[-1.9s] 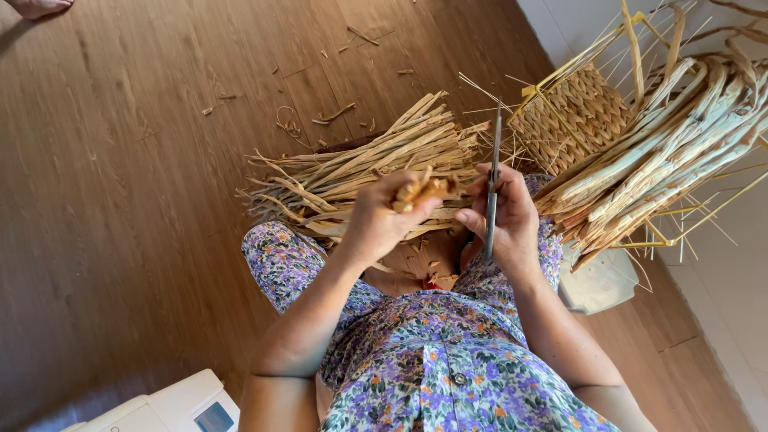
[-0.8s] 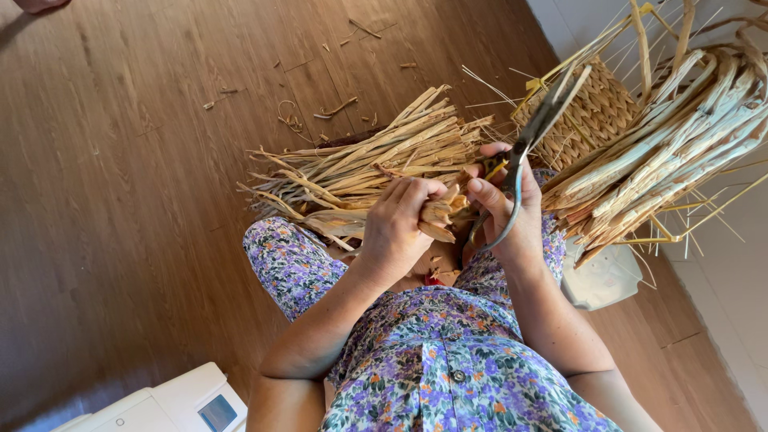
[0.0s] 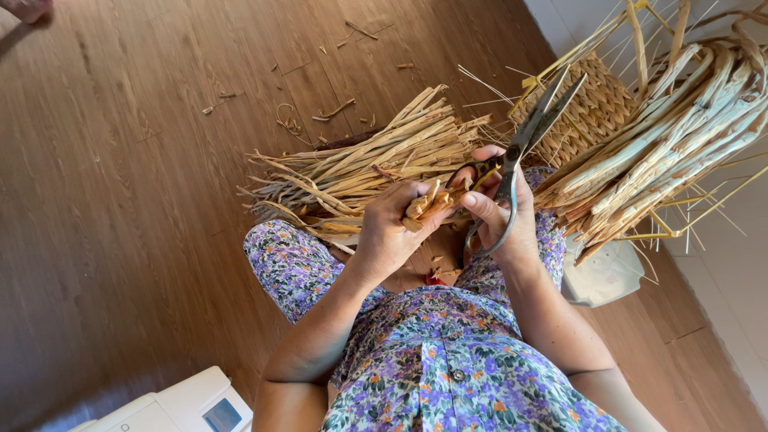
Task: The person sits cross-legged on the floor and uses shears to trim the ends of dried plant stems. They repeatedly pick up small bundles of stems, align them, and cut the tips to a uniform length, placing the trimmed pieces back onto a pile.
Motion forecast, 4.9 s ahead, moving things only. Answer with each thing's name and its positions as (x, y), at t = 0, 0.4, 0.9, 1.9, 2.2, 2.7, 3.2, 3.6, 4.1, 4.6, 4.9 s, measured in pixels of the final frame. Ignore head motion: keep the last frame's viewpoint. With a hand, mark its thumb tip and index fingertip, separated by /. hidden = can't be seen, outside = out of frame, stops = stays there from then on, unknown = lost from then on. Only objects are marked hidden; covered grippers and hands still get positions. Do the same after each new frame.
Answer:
large metal shears: (514, 154) (511, 159) (463, 205) (451, 210) (470, 191) (471, 188) (465, 192) (471, 187) (472, 170) (451, 176) (437, 202)
small bundle of dried stems: (432, 204) (429, 207) (383, 192) (398, 187) (265, 155) (276, 186) (290, 237) (289, 236) (328, 196) (348, 184) (390, 195)
left hand: (450, 212)/(436, 195) (451, 220)/(442, 202) (411, 189)/(410, 179) (420, 187)/(416, 186) (278, 128)/(264, 116) (367, 197)/(368, 198) (352, 248)/(352, 248) (361, 251)/(351, 251) (349, 211)/(341, 205) (381, 190)/(379, 186) (416, 190)/(411, 186)
right hand: (465, 197)/(480, 156) (460, 197)/(478, 160) (434, 226)/(457, 175) (428, 226)/(449, 199) (445, 202)/(456, 185) (448, 200)/(454, 188) (442, 204)/(448, 191) (446, 203)/(451, 191) (439, 191)/(449, 170) (418, 215)/(426, 187) (408, 233)/(415, 202)

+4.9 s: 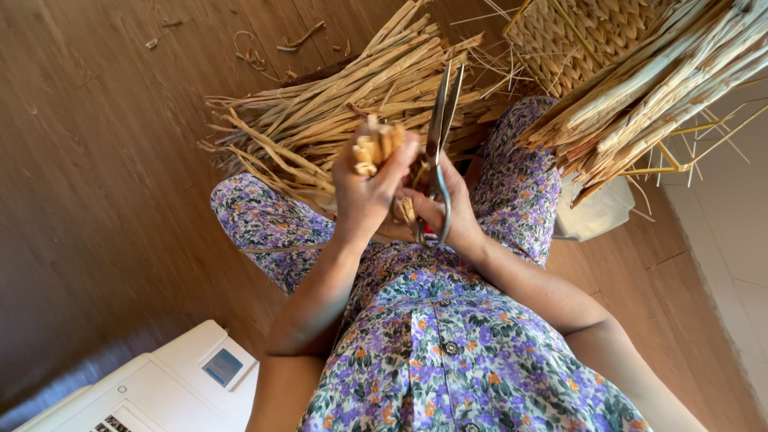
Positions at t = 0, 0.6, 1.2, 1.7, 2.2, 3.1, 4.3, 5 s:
large metal shears: (433, 156) (437, 182) (467, 115) (469, 112) (419, 162) (444, 173) (507, 139) (429, 142)
small bundle of dried stems: (379, 150) (392, 201) (371, 165) (351, 166) (344, 157) (387, 154) (326, 91) (329, 134)
left hand: (409, 145)/(404, 139) (416, 225)/(417, 207) (407, 171)/(405, 155) (385, 169)/(387, 151) (382, 161)/(380, 142) (418, 162)/(417, 153) (375, 67)/(363, 55) (371, 137)/(355, 114)
right hand: (402, 193)/(408, 156) (419, 201)/(412, 197) (443, 131)/(439, 110) (437, 135)/(448, 95) (393, 204)/(418, 140) (417, 198)/(432, 158) (474, 158)/(483, 129) (393, 168)/(427, 111)

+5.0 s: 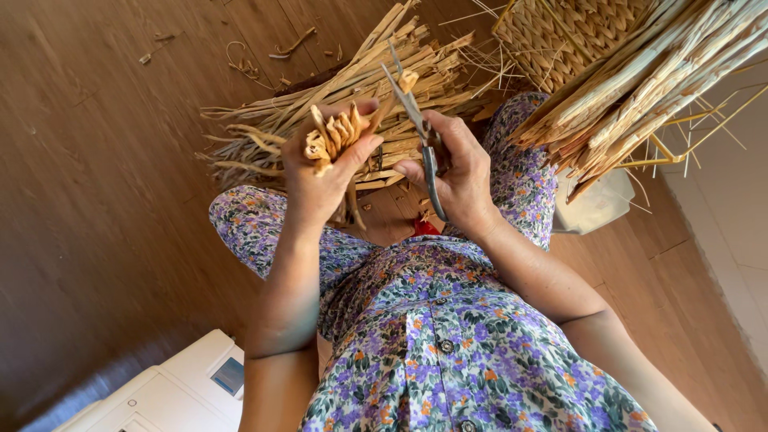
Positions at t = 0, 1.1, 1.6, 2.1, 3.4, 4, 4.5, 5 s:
large metal shears: (426, 142) (423, 159) (473, 121) (471, 110) (433, 134) (441, 130) (430, 138) (448, 124)
small bundle of dried stems: (336, 138) (352, 137) (86, 203) hidden (316, 93) (338, 120) (350, 124) (348, 113)
left hand: (374, 139)/(359, 120) (388, 143)/(380, 125) outside unknown
right hand: (394, 166)/(423, 114) (394, 186)/(408, 145) (447, 135)/(451, 119) (441, 128)/(446, 113) (403, 163)/(417, 114) (403, 167)/(423, 100) (394, 180)/(423, 109) (405, 170)/(423, 113)

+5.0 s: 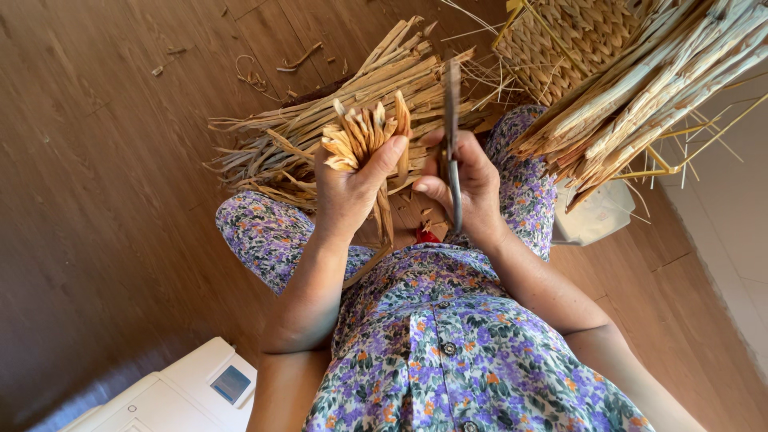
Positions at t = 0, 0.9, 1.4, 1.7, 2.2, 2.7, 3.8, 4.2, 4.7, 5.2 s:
large metal shears: (451, 150) (556, 83) (599, 164) (583, 157) (488, 193) (467, 180) (473, 173) (482, 175) (482, 174) (522, 140)
small bundle of dried stems: (365, 142) (424, 135) (408, 161) (350, 143) (270, 134) (220, 137) (401, 158) (393, 160) (389, 161) (369, 184)
left hand: (401, 146)/(394, 126) (444, 220)/(423, 179) (332, 152)/(378, 105) (261, 90)/(274, 91) (167, 58)/(199, 39) (220, 110)/(251, 113) (412, 174)/(407, 158) (402, 175)/(398, 139) (395, 178)/(390, 145) (373, 199)/(373, 181)
right hand: (414, 189)/(429, 140) (465, 142)/(505, 90) (472, 181)/(534, 138) (487, 188)/(527, 149) (456, 191)/(478, 149) (447, 211)/(463, 158) (455, 207)/(471, 162) (462, 206)/(476, 164) (466, 200)/(478, 166) (495, 170)/(504, 137)

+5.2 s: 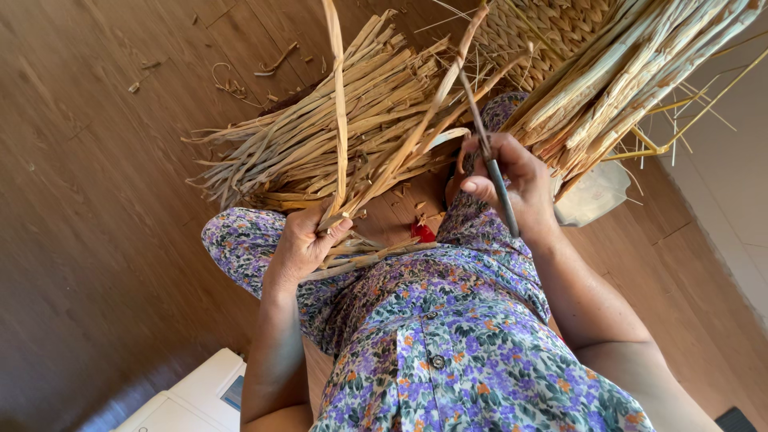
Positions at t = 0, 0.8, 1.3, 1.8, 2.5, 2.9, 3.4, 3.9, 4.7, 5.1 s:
large metal shears: (488, 156) (426, 208) (423, 191) (441, 186) (416, 186) (416, 193) (472, 145) (498, 121) (409, 180) (411, 159)
small bundle of dried stems: (342, 208) (329, 206) (333, 207) (328, 210) (335, 218) (338, 219) (358, 238) (311, 228) (279, 233) (283, 236)
left hand: (347, 222)/(347, 204) (338, 211)/(327, 180) (337, 212)/(332, 183) (341, 212)/(321, 177) (344, 219)/(336, 195) (344, 218)/(342, 196) (361, 243)/(365, 217) (327, 226)/(332, 219) (286, 238)/(304, 217) (289, 244)/(309, 225)
right hand: (462, 190)/(471, 152) (417, 240)/(410, 216) (405, 219)/(411, 186) (420, 221)/(425, 193) (408, 228)/(425, 177) (415, 228)/(424, 184) (463, 204)/(461, 130) (477, 166)/(471, 128) (420, 199)/(396, 188) (424, 171)/(395, 172)

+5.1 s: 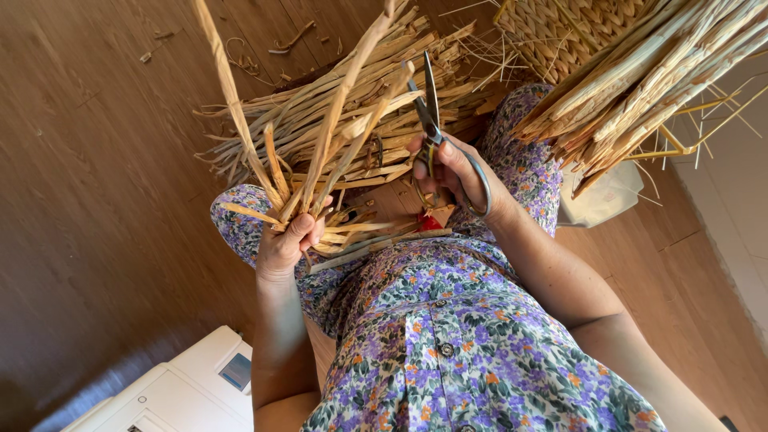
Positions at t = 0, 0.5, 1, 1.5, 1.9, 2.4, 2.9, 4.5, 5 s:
large metal shears: (434, 134) (466, 126) (500, 97) (495, 118) (485, 110) (408, 174) (380, 162) hidden outside
small bundle of dried stems: (300, 206) (301, 211) (310, 208) (311, 211) (322, 210) (250, 158) (315, 124) (736, 74) (722, 67)
left hand: (306, 215)/(326, 198) (309, 220)/(327, 204) (315, 224)/(329, 223) (318, 229)/(326, 231) (323, 234)/(340, 229) (257, 152)/(284, 141) (320, 159)/(309, 98) (710, 87)/outside (695, 69)/outside
right hand: (447, 146)/(416, 148) (466, 157)/(449, 136) (488, 122)/(472, 108) (480, 153)/(472, 117) (476, 144)/(467, 122) (389, 217)/(389, 148) (358, 204)/(367, 165) unknown

